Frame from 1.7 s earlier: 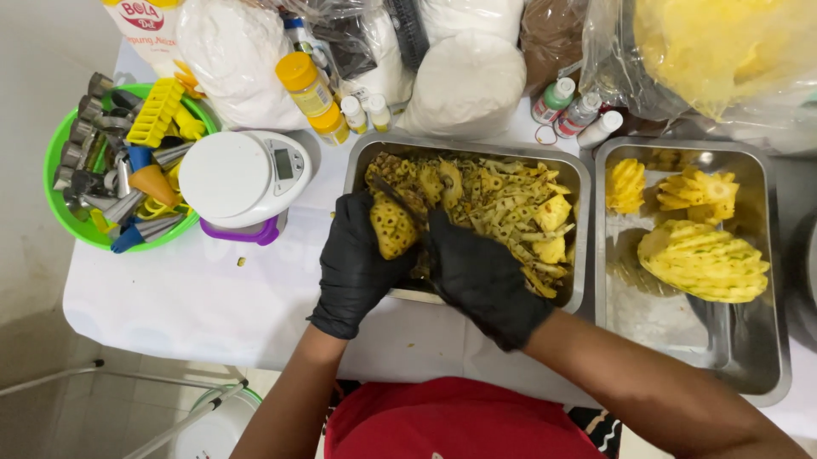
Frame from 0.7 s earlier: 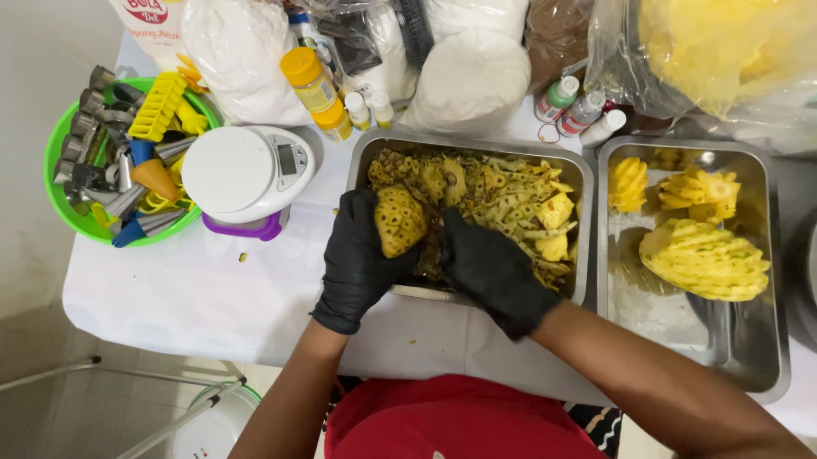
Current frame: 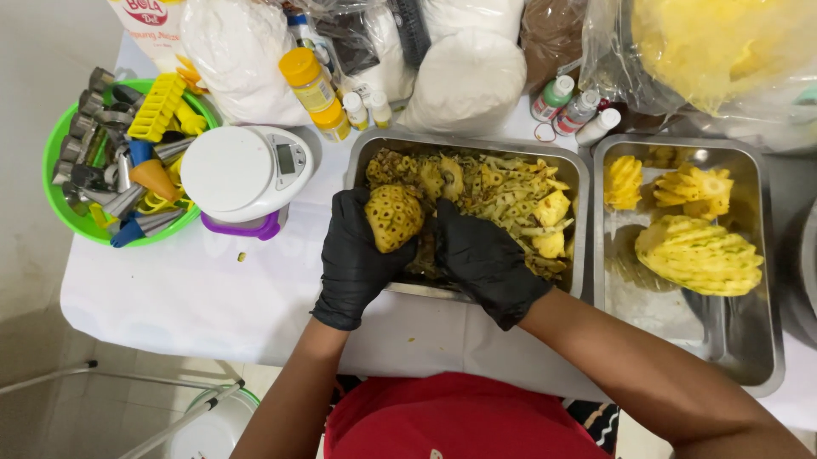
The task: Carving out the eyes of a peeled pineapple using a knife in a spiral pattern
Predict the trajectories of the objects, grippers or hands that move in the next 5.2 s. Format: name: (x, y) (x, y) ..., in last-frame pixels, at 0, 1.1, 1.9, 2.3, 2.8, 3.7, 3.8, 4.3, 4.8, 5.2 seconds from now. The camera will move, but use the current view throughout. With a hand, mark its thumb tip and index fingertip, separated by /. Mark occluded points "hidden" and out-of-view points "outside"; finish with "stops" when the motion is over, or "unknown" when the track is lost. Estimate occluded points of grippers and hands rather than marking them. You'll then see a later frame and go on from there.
peeled pineapple with dark eyes: (393, 218) (393, 218) (442, 202) (481, 189) (471, 203) (458, 203) (458, 203) (458, 197) stops
knife with wooden handle: (434, 232) (464, 254) (512, 167) (557, 170) (548, 193) (515, 213) (516, 214) (525, 210) (576, 196) (573, 197)
left hand: (419, 245)/(371, 193) (420, 243)/(369, 197) (465, 239)/(427, 172) (456, 174)/(449, 139) (458, 209)/(449, 167) (472, 229)/(454, 147) (474, 233)/(458, 150) (470, 224)/(449, 147) (471, 218)/(449, 144) (469, 218)/(448, 144)
right hand: (418, 229)/(426, 188) (452, 252)/(468, 213) (463, 210)/(490, 172) (524, 184)/(546, 150) (525, 190)/(532, 161) (498, 221)/(506, 180) (497, 223)/(503, 177) (516, 241)/(524, 183) (531, 231)/(535, 186) (532, 223)/(534, 188)

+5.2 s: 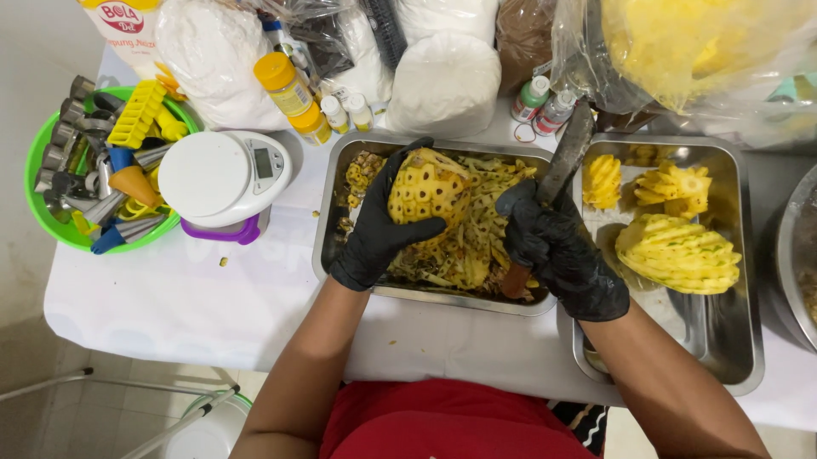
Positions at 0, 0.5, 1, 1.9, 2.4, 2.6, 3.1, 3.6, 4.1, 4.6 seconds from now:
peeled pineapple with dark eyes: (429, 195) (428, 195) (429, 195) (442, 208) (448, 214) (448, 213) (442, 201) (434, 200) stops
knife with wooden handle: (546, 196) (542, 199) (538, 203) (509, 222) (527, 210) (528, 207) (534, 210) (484, 216) (484, 219) (477, 214)
left hand: (441, 220)/(418, 146) (439, 219)/(418, 146) (439, 219)/(417, 145) (452, 243)/(439, 160) (461, 249)/(452, 160) (461, 250)/(454, 162) (457, 238)/(441, 155) (453, 233)/(430, 153) (450, 238)/(429, 148) (455, 233)/(431, 157)
right hand: (506, 224)/(509, 189) (508, 214)/(506, 193) (512, 211)/(507, 201) (472, 210)/(492, 188) (473, 200)/(494, 191) (483, 201)/(500, 185) (498, 202)/(518, 177) (494, 216)/(512, 181) (490, 223)/(494, 184) (475, 221)/(474, 175)

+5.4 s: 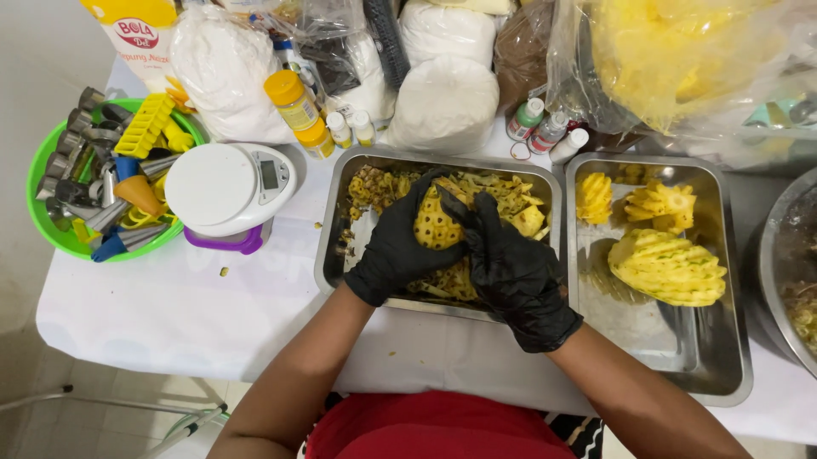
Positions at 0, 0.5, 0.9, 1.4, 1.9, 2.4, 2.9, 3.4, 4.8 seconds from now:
peeled pineapple with dark eyes: (442, 217) (447, 221) (446, 217) (447, 221) (454, 225) (453, 223) (456, 231) (459, 238) (457, 251)
knife with wooden handle: (475, 226) (478, 218) (478, 218) (478, 217) (495, 222) (510, 233) (511, 237) (513, 222) (548, 207)
left hand: (463, 245)/(437, 171) (463, 253)/(437, 177) (464, 255)/(442, 172) (460, 258)/(447, 180) (456, 263)/(451, 181) (461, 258)/(457, 174) (467, 271)/(465, 180) (466, 277)/(472, 188) (458, 288)/(476, 204)
right hand: (476, 236)/(484, 199) (475, 230)/(491, 193) (492, 240)/(476, 208) (498, 232)/(485, 198) (505, 211)/(495, 176) (508, 214)/(500, 178) (498, 221)/(490, 185) (495, 206)/(491, 168) (501, 190)/(503, 149)

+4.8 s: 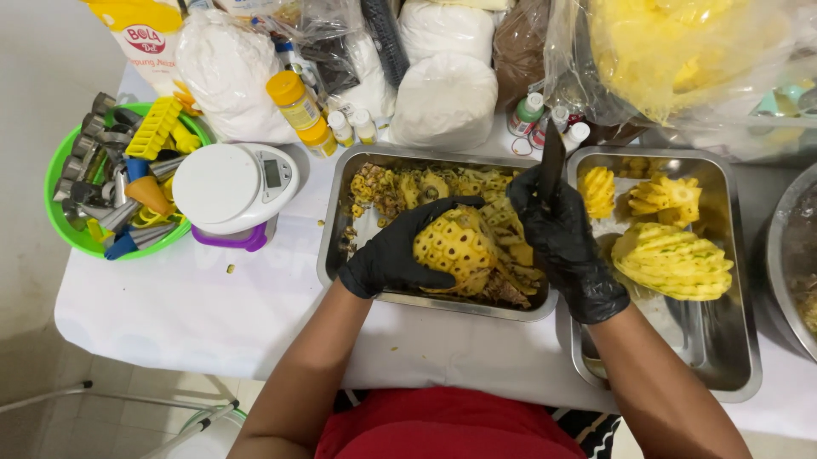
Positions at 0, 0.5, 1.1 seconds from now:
peeled pineapple with dark eyes: (454, 246) (446, 218) (436, 202)
knife with wooden handle: (546, 201) (542, 207) (475, 220)
left hand: (456, 283)/(473, 200) (453, 267)/(445, 169) (471, 242)/(426, 155)
right hand: (499, 186)/(500, 145) (494, 194)/(497, 152) (477, 217)/(481, 177)

